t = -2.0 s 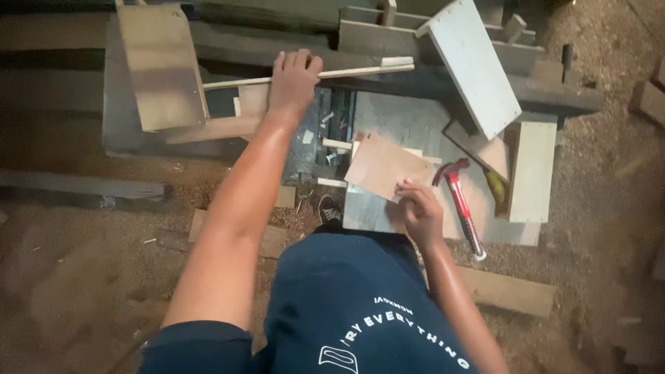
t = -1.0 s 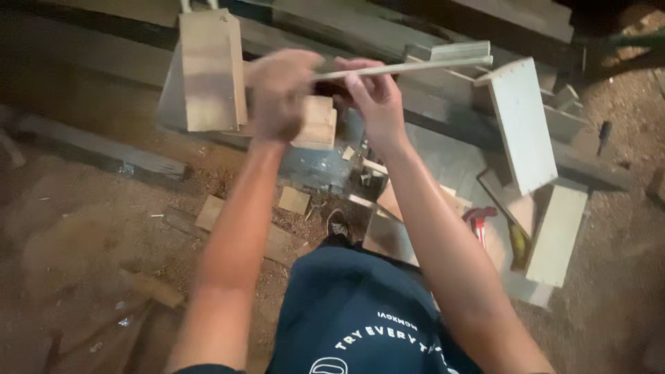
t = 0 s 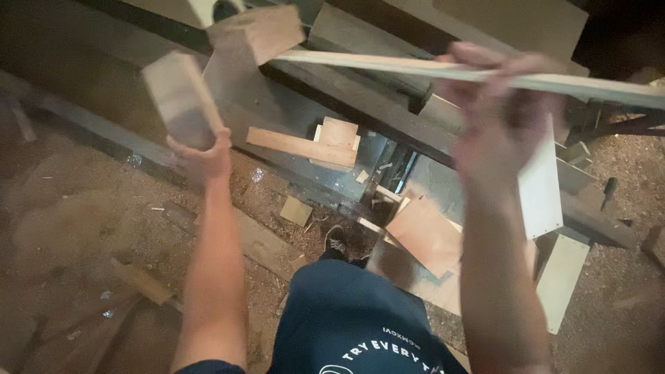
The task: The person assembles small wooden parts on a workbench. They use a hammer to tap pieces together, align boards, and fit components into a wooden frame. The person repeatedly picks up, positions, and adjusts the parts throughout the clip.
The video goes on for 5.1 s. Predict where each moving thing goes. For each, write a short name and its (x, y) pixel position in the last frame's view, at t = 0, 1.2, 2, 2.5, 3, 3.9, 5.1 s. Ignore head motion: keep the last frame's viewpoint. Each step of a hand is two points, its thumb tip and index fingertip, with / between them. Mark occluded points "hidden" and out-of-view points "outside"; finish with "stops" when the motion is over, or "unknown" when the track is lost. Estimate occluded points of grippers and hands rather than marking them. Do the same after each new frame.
long wooden stick with block and holed plate: (343, 60) (532, 271) (506, 286) (502, 284) (505, 286) (518, 293) (517, 299)
U-shaped wooden channel with dark stain: (185, 99) (270, 129) stops
left hand: (227, 133)/(171, 140) (475, 228)/(483, 226) (473, 230)/(475, 228) (470, 231)/(471, 230) (472, 232)/(473, 230) (477, 242)/(475, 236) (473, 240)/(475, 236)
right hand: (502, 82)/(496, 73) (554, 278)/(518, 260) (516, 274)/(489, 270) (514, 273)/(490, 277) (514, 271)/(489, 271) (540, 291)/(505, 289) (546, 299)/(507, 295)

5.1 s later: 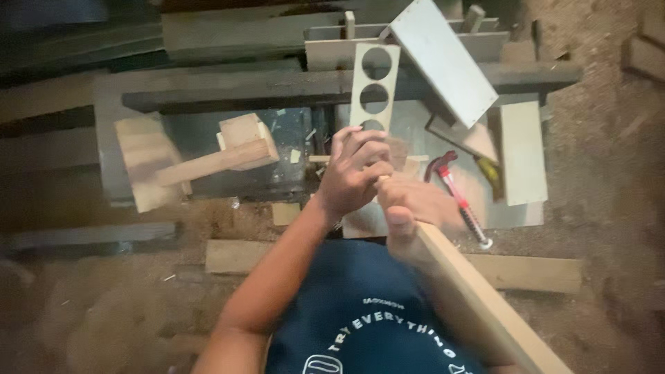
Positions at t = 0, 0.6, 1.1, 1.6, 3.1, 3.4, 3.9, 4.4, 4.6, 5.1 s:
long wooden stick with block and holed plate: (410, 216) (413, 172) (405, 140) (339, 134) (379, 170) (373, 157) (368, 153) (339, 146) (345, 149) (361, 148)
left hand: (388, 174)/(385, 170) (402, 184)/(388, 153) (404, 164)/(377, 128) (340, 101)/(369, 117) (384, 178)/(378, 145) (384, 173)/(377, 134) (385, 172)/(367, 134) (333, 143)/(330, 131) (335, 143)/(332, 132) (399, 170)/(360, 144)
right hand: (395, 209)/(395, 218) (540, 135)/(508, 183) (444, 137)/(440, 110) (393, 200)/(393, 169) (478, 173)/(484, 118) (453, 149)/(445, 100) (422, 137)/(410, 104) (420, 155)/(416, 119) (433, 135)/(422, 131) (420, 143)/(404, 147)

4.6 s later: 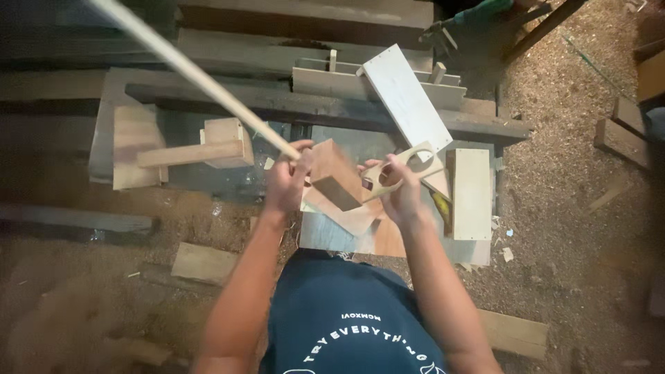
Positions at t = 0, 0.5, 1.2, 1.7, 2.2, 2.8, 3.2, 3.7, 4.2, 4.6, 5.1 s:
long wooden stick with block and holed plate: (320, 166) (335, 167) (329, 169) (265, 132) (252, 121) (254, 111) (255, 110) (215, 113) stops
U-shaped wooden channel with dark stain: (137, 146) (137, 146) (137, 146) (137, 146) (137, 146) (166, 148) (142, 157) (181, 137) (370, 157) (384, 193) (369, 192)
left hand: (308, 155)/(309, 148) (358, 184)/(330, 160) (341, 194)/(336, 169) (260, 140)/(260, 126) (260, 128)/(270, 132) (183, 174)/(187, 180) (165, 192)/(168, 193) (179, 191)/(184, 194) (313, 173)/(314, 165) (331, 184)/(332, 167) (329, 183)/(339, 185)
right hand: (393, 159)/(386, 156) (387, 169)/(373, 171) (379, 167)/(347, 170) (331, 164)/(316, 158) (292, 107)/(292, 113) (292, 96)/(295, 99) (294, 113)/(305, 102) (299, 121)/(292, 116) (434, 157)/(402, 153) (422, 187)/(425, 164) (410, 183)/(411, 167)

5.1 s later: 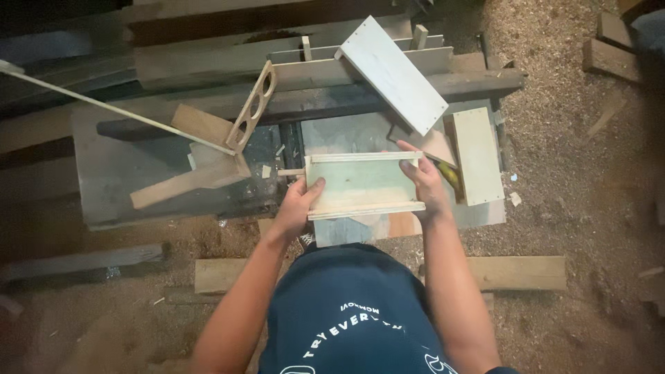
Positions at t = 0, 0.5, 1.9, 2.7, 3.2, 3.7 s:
U-shaped wooden channel with dark stain: (365, 185) (300, 152) (335, 189) (322, 190) (104, 218) (141, 207)
left hand: (321, 181)/(331, 180) (264, 150)/(270, 146) (307, 189)/(309, 185) (282, 192)/(285, 189) (127, 259)/(124, 254) (162, 240)/(167, 236)
right hand: (403, 164)/(400, 146) (397, 171)/(395, 169) (385, 180)/(382, 177) (392, 179)/(387, 173) (396, 185)/(392, 183) (370, 185)/(380, 181)

